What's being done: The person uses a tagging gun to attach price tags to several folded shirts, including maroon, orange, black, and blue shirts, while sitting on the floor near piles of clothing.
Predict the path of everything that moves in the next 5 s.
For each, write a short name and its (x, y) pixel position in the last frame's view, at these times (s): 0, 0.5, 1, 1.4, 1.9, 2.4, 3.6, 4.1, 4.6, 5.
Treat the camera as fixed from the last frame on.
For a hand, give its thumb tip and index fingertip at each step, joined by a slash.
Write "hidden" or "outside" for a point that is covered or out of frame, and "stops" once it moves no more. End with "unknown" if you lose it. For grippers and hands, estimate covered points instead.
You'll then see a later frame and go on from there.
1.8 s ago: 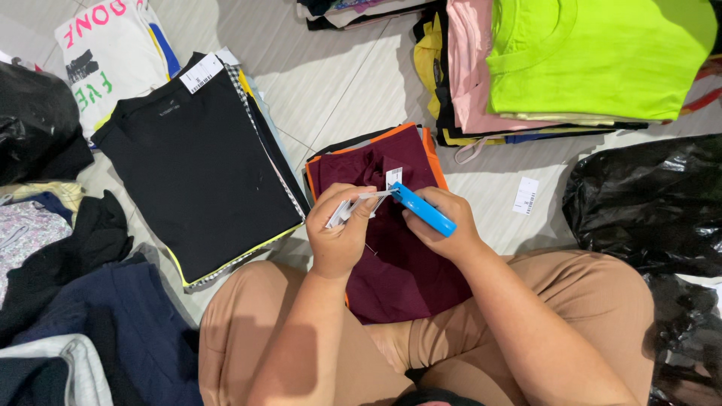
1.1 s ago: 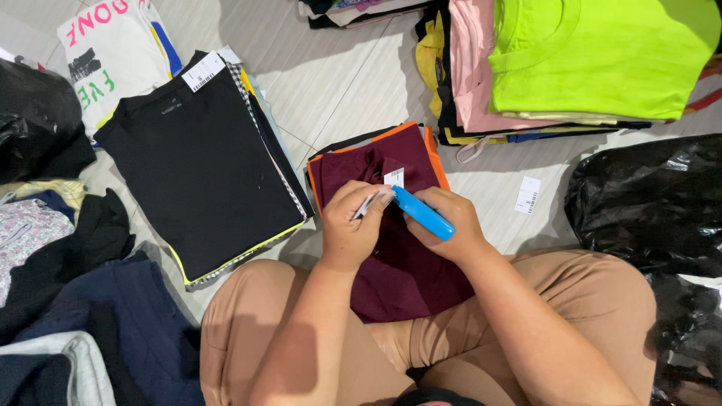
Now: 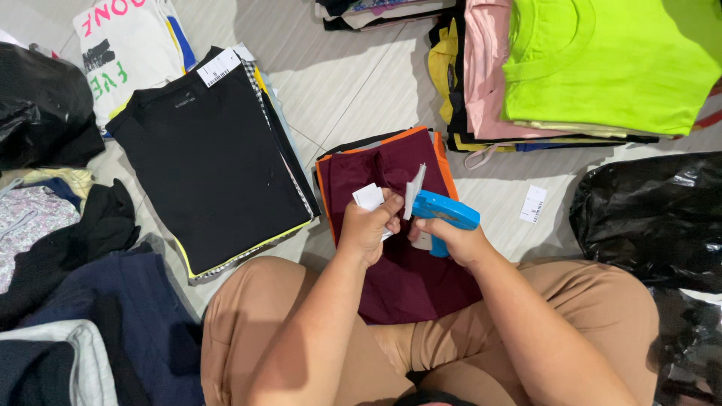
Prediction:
blue tagging gun: (442, 212) (426, 218) (495, 191) (503, 193) (507, 201) stops
bunch of white price tags: (369, 198) (360, 192) (359, 167) (316, 216) (402, 317) (399, 341) (376, 338) (304, 355) (32, 214) (155, 258)
maroon folded shirt: (402, 240) (401, 239) (396, 235) (396, 235) (396, 235) (395, 218) (397, 240) (372, 266) (148, 111) (208, 157)
left hand: (402, 197)/(397, 196) (386, 188)/(382, 187) (376, 157)/(378, 142) (335, 208)/(345, 213) (434, 318)/(429, 325) (353, 301)/(387, 299) (369, 283)/(372, 291) (278, 286)/(303, 277) (46, 176)/(64, 176) (172, 244)/(163, 243)
right hand: (403, 222)/(409, 233) (409, 219)/(416, 208) (493, 218)/(510, 201) (488, 234)/(503, 228) (450, 288)/(455, 287) (472, 270)/(469, 257) (455, 285)/(440, 264) (386, 283)/(386, 250) (170, 159)/(195, 130) (268, 184)/(276, 161)

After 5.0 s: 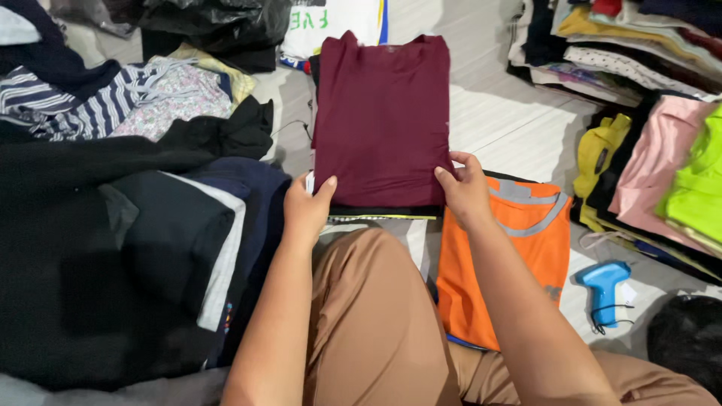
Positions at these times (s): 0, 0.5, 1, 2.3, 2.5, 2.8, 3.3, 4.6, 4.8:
blue tagging gun: (604, 286) (604, 286) (604, 286) (576, 351) (576, 343) (573, 327) (640, 301) (605, 285) (608, 285)
bunch of white price tags: (310, 183) (358, 123) (282, 116) (496, 273) (501, 279) (516, 289) (569, 209) (547, 225) (546, 227)
left hand: (338, 178)/(317, 174) (354, 124)/(356, 103) (311, 103)/(285, 95) (523, 287)/(508, 274) (533, 291)/(517, 276) (546, 298)/(536, 285) (578, 223)/(555, 220) (580, 233)/(566, 232) (577, 233)/(562, 232)
right hand: (435, 170)/(446, 155) (385, 185)/(394, 152) (414, 203)/(424, 171) (537, 361)/(547, 324) (545, 342)/(545, 325) (561, 334)/(555, 318) (658, 306)/(618, 286) (600, 287)/(575, 276) (601, 286)/(579, 275)

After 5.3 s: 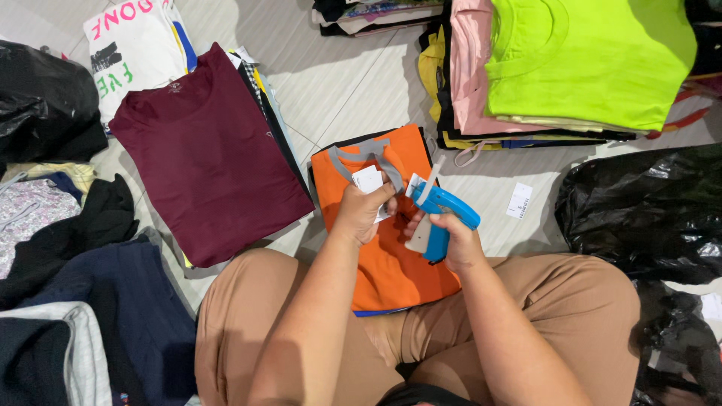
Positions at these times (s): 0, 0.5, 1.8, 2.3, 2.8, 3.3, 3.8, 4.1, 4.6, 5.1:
blue tagging gun: (444, 213) (440, 216) (439, 214) (447, 221) (441, 216) (465, 208) (478, 204) (478, 215) stops
bunch of white price tags: (369, 180) (374, 186) (370, 187) (377, 193) (378, 192) (364, 167) (317, 190) (319, 249) (433, 311) (335, 269)
left hand: (401, 186)/(392, 182) (414, 187)/(407, 189) (403, 183)/(398, 184) (415, 194)/(409, 196) (411, 190)/(406, 186) (381, 162)/(381, 166) (340, 181)/(332, 192) (335, 231)/(340, 257) (452, 316)/(455, 328) (375, 252)/(373, 249)
right hand: (430, 217)/(415, 216) (423, 227)/(412, 224) (428, 222)/(409, 220) (427, 232)/(430, 237) (427, 227)/(421, 232) (444, 220)/(447, 216) (470, 226)/(495, 215) (446, 287)/(475, 277) (428, 256)/(431, 246) (466, 256)/(447, 231)

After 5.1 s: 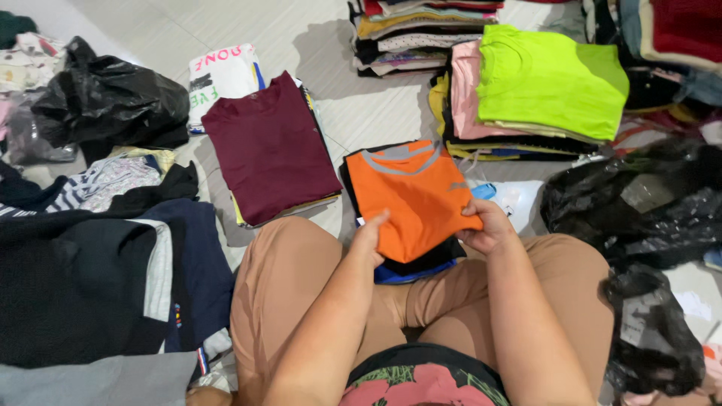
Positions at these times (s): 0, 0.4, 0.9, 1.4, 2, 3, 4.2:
blue tagging gun: (484, 192) (484, 192) (484, 192) (484, 192) (484, 192) (452, 199) (425, 206)
bunch of white price tags: (361, 222) (294, 198) (181, 144) (216, 196) (328, 210) (367, 207) (372, 204)
orange folded shirt with gray collar: (413, 201) (396, 194) (254, 98) (271, 144) stops
left hand: (394, 205)/(392, 213) (326, 193)/(336, 186) (215, 132)/(211, 131) (239, 189)/(230, 192) (335, 207)/(345, 187) (383, 207)/(368, 198) (394, 200)/(389, 198)
right hand: (465, 213)/(451, 199) (459, 181)/(441, 162) (314, 133)/(307, 112) (335, 177)/(334, 170) (404, 217)/(411, 208) (445, 224)/(431, 206) (411, 219)/(399, 214)

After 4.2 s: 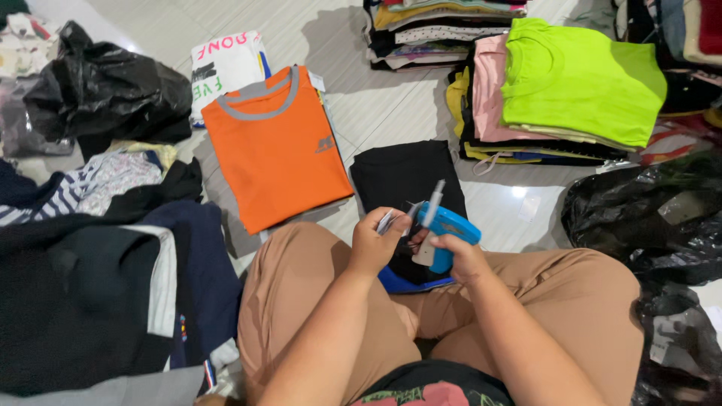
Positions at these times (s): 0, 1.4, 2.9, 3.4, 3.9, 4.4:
blue tagging gun: (447, 230) (484, 178) (459, 174) (460, 173) (460, 175) (454, 176)
bunch of white price tags: (386, 221) (407, 166) (407, 181) (406, 179) (406, 181) (400, 177)
left hand: (410, 218)/(404, 215) (426, 166)/(412, 163) (426, 180)/(417, 173) (425, 178)/(416, 172) (426, 180)/(419, 173) (425, 174)/(418, 175)
right hand: (430, 242)/(416, 234) (471, 195)/(453, 188) (441, 195)/(434, 190) (442, 194)/(436, 190) (442, 194)/(436, 191) (438, 198)/(430, 197)

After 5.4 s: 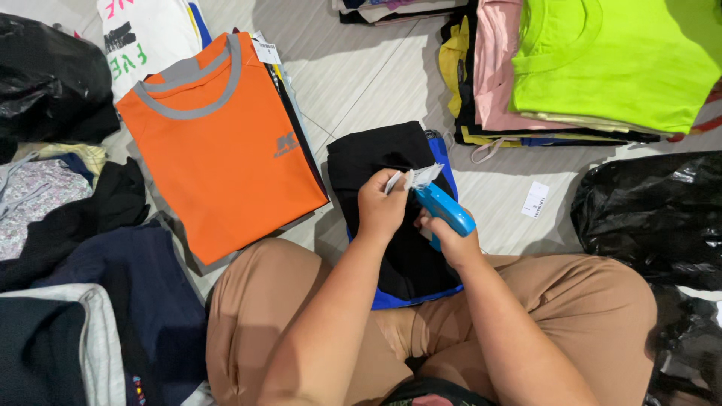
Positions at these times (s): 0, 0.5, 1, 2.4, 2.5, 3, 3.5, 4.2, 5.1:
blue tagging gun: (443, 210) (481, 198) (493, 203) stops
bunch of white price tags: (394, 183) (373, 160) (358, 240) (360, 330) (339, 343) (12, 181) (175, 236) (161, 290) (369, 269)
black folded shirt: (399, 217) (403, 216) (403, 216) (418, 240) (419, 253) (243, 102) (224, 134) (227, 144) (227, 144)
left hand: (404, 176)/(406, 176) (384, 151)/(389, 139) (380, 233)/(371, 242) (381, 284)/(373, 293) (362, 293)/(354, 302) (57, 154)/(73, 152) (199, 228)/(187, 221) (183, 269)/(181, 265) (392, 271)/(380, 254)
right hand: (418, 222)/(418, 214) (470, 216)/(497, 208) (454, 251)/(473, 245) (477, 273)/(475, 262) (481, 286)/(478, 271) (269, 174)/(247, 111) (284, 193)/(288, 181) (318, 215)/(327, 200) (483, 227)/(515, 219)

